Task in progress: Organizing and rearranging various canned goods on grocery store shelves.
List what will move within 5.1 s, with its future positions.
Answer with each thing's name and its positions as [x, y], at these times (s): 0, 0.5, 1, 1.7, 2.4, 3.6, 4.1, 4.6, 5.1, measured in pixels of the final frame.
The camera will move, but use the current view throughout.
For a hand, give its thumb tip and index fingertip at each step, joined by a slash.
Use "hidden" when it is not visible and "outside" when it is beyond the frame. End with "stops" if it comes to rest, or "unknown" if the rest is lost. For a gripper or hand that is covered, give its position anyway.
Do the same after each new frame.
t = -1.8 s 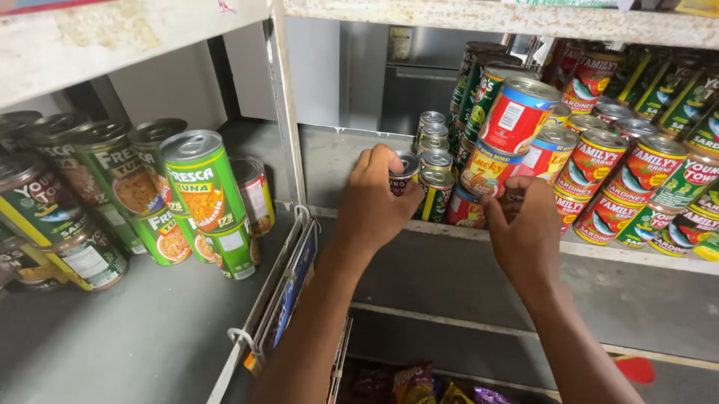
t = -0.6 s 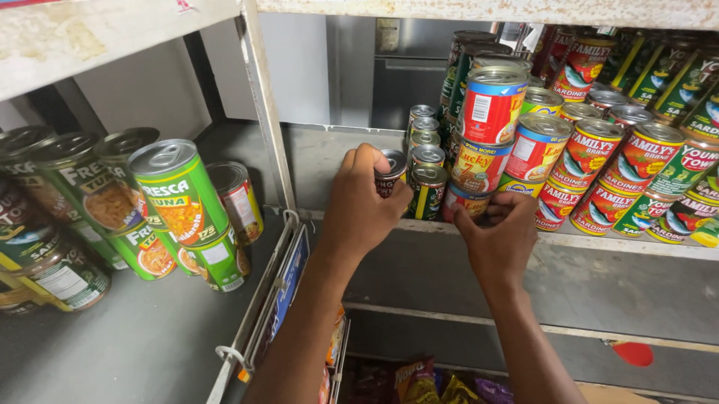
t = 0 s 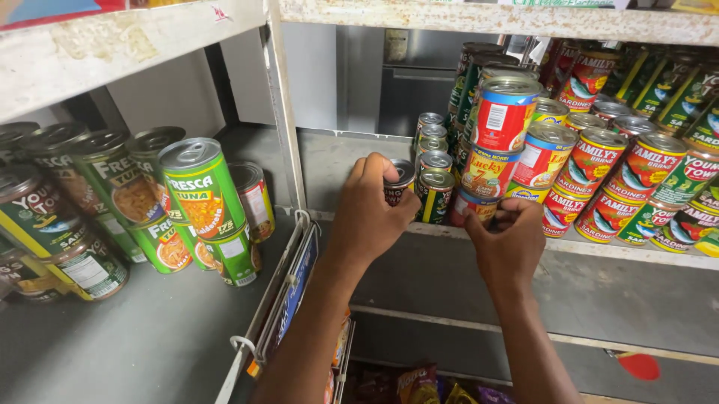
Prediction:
green Young's Town sardine can: [398, 183] [399, 187] [431, 179] [430, 179] [433, 177] [445, 181] [488, 249] [482, 252] [477, 245]
left hand: [408, 193]/[391, 176] [410, 195]/[392, 181] [442, 186]/[423, 169] [440, 187]/[421, 168] [444, 186]/[423, 168] [459, 186]/[438, 166] [510, 226]/[472, 183] [497, 238]/[449, 186] [495, 236]/[452, 185]
right hand: [467, 212]/[507, 206] [467, 210]/[505, 206] [484, 156]/[568, 81] [498, 149]/[547, 88] [483, 168]/[543, 83] [495, 148]/[557, 88] [483, 152]/[538, 89] [489, 152]/[538, 89] [494, 152]/[536, 89]

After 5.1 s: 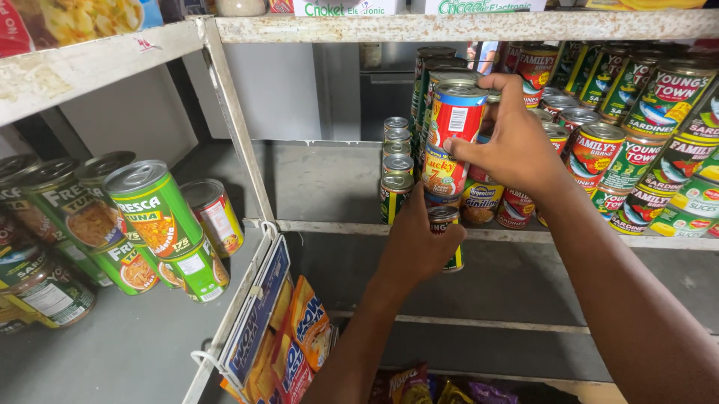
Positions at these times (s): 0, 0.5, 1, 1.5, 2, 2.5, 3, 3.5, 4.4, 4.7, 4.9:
green Young's Town sardine can: [446, 238] [447, 238] [448, 237] [421, 208] [364, 172] [326, 157] [326, 160] [337, 154] [381, 98] [390, 84] [398, 83]
left hand: [460, 228]/[420, 181] [461, 230]/[421, 181] [461, 231]/[422, 181] [434, 212]/[394, 157] [378, 171]/[342, 130] [336, 163]/[303, 122] [336, 167]/[304, 127] [344, 161]/[312, 122] [389, 94]/[374, 74] [399, 79]/[386, 65] [406, 78]/[392, 60]
right hand: [452, 148]/[486, 85] [454, 148]/[490, 82] [453, 149]/[485, 83] [450, 145]/[505, 70] [453, 139]/[477, 105] [353, 224]/[356, 198] [348, 231]/[345, 215] [336, 222]/[324, 204] [339, 212]/[337, 201] stops

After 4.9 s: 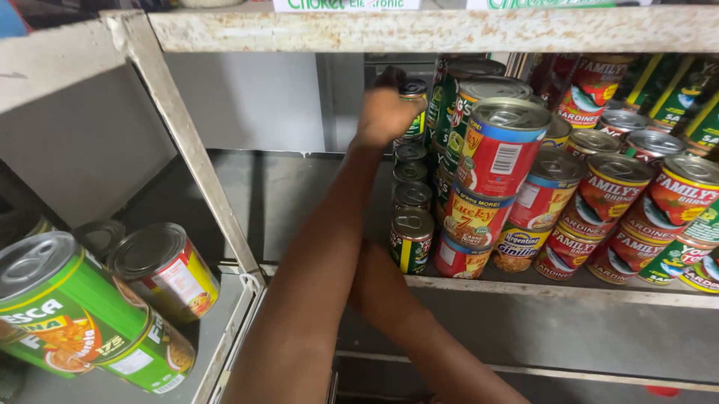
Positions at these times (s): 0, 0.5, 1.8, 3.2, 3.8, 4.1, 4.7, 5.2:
green Young's Town sardine can: [412, 109] [414, 117] [398, 279] [398, 279] [398, 279] [398, 279] hidden hidden
green Young's Town sardine can: hidden hidden hidden outside hidden hidden [348, 272] [379, 171]
green Young's Town sardine can: hidden hidden outside outside outside hidden [282, 367] [311, 256]
left hand: [423, 99]/[405, 76] [426, 110]/[408, 85] [300, 364]/[295, 326] outside unknown
right hand: [339, 275]/[337, 262] [343, 277]/[340, 263] [319, 286]/[310, 264] outside outside outside [336, 239]/[340, 160] [385, 162]/[379, 129]

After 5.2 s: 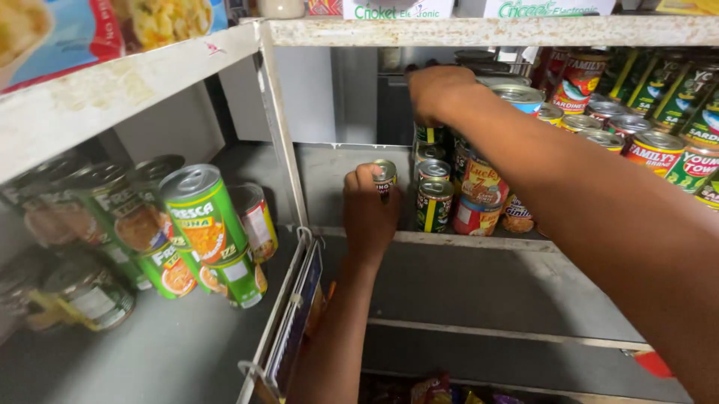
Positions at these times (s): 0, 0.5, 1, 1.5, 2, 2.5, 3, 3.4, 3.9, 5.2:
green Young's Town sardine can: [429, 121] [423, 120] [424, 122] [423, 120] [424, 120] [422, 112] [434, 95] [434, 95] [434, 95] hidden
green Young's Town sardine can: [383, 180] [382, 174] [380, 174] [379, 173] [382, 171] [375, 154] [426, 127] [429, 128] [434, 130] [435, 121]
left hand: [394, 185]/[376, 170] [394, 179]/[376, 164] [394, 182]/[376, 167] [393, 183]/[374, 167] [395, 181]/[376, 164] [385, 158]/[369, 141] [440, 123]/[410, 97] [440, 133]/[414, 107] [442, 143]/[416, 127] [438, 135]/[396, 113]
right hand: [429, 121]/[423, 99] [415, 97]/[415, 94] [418, 113]/[417, 105] [432, 125]/[431, 116] [425, 115]/[424, 104] [438, 99]/[440, 93] [439, 93]/[435, 76] [435, 108]/[428, 90] [483, 138]/[486, 77] [478, 130]/[476, 78]

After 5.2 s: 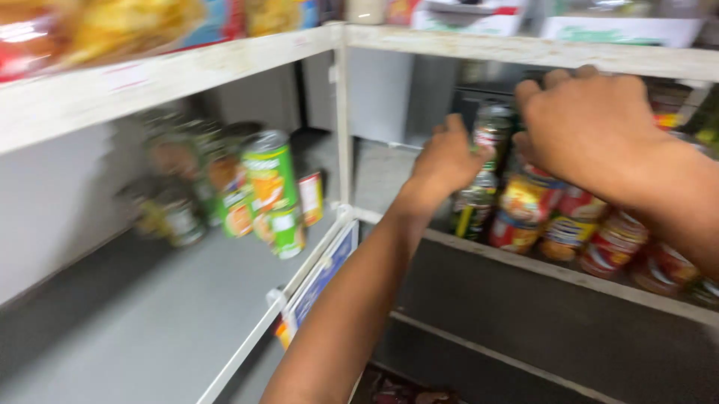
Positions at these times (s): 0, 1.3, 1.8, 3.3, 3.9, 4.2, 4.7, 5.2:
green Young's Town sardine can: [490, 137] hidden [483, 180] stops
green Young's Town sardine can: [180, 219] [164, 228] [163, 231] [495, 146] [485, 148] [485, 147] [498, 135] [493, 150]
green Young's Town sardine can: [144, 210] [121, 234] [120, 238] [432, 248] [417, 239] [422, 230] [482, 178] [483, 184]
left hand: [491, 150]/[455, 125] [126, 249]/[102, 205] [135, 243]/[121, 223] [447, 265]/[423, 209] [426, 246]/[410, 205] [431, 240]/[415, 198] [493, 183]/[474, 150] [498, 181]/[477, 150]
right hand: [526, 148]/[534, 100] [174, 246]/[157, 215] [161, 246]/[159, 227] [481, 160]/[502, 139] [479, 149]/[483, 134] [482, 143]/[484, 138] [511, 140]/[513, 129] [512, 139]/[515, 131]

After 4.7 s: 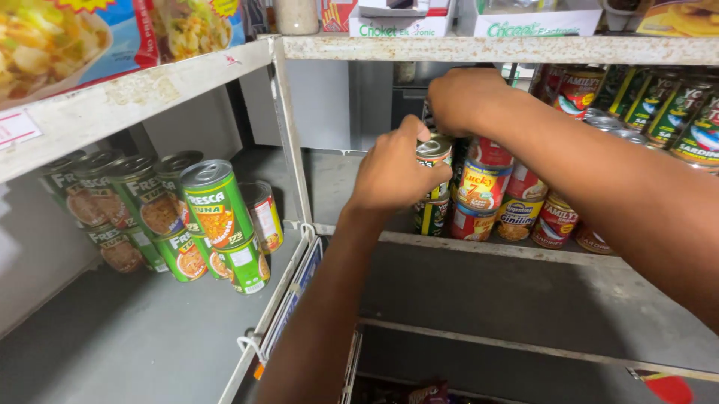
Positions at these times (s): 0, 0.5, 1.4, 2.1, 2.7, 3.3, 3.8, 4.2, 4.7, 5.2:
green Fresca tuna can: [217, 205] [217, 205] [217, 205] [207, 205] [145, 222] [271, 209] [374, 198] [373, 186] [381, 186] [389, 186]
green Fresca tuna can: [178, 182] [178, 182] [178, 182] [178, 182] [184, 179] [334, 193] [402, 193] [394, 182] [408, 163] [406, 155]
left hand: [444, 169]/[420, 140] [448, 166]/[423, 139] [403, 178]/[386, 149] [229, 225]/[142, 201] [173, 242]/[72, 240] [287, 240]/[221, 204] [391, 212]/[355, 187] [398, 198]/[353, 170] [418, 179]/[410, 146] [409, 155]/[410, 132]
right hand: [454, 123]/[453, 112] [454, 123]/[455, 114] [399, 129]/[395, 116] [193, 225]/[171, 191] [162, 204]/[147, 177] [309, 189]/[298, 156] [396, 175]/[386, 160] [378, 131]/[375, 130] [385, 204]/[392, 205] [397, 237]/[391, 227]

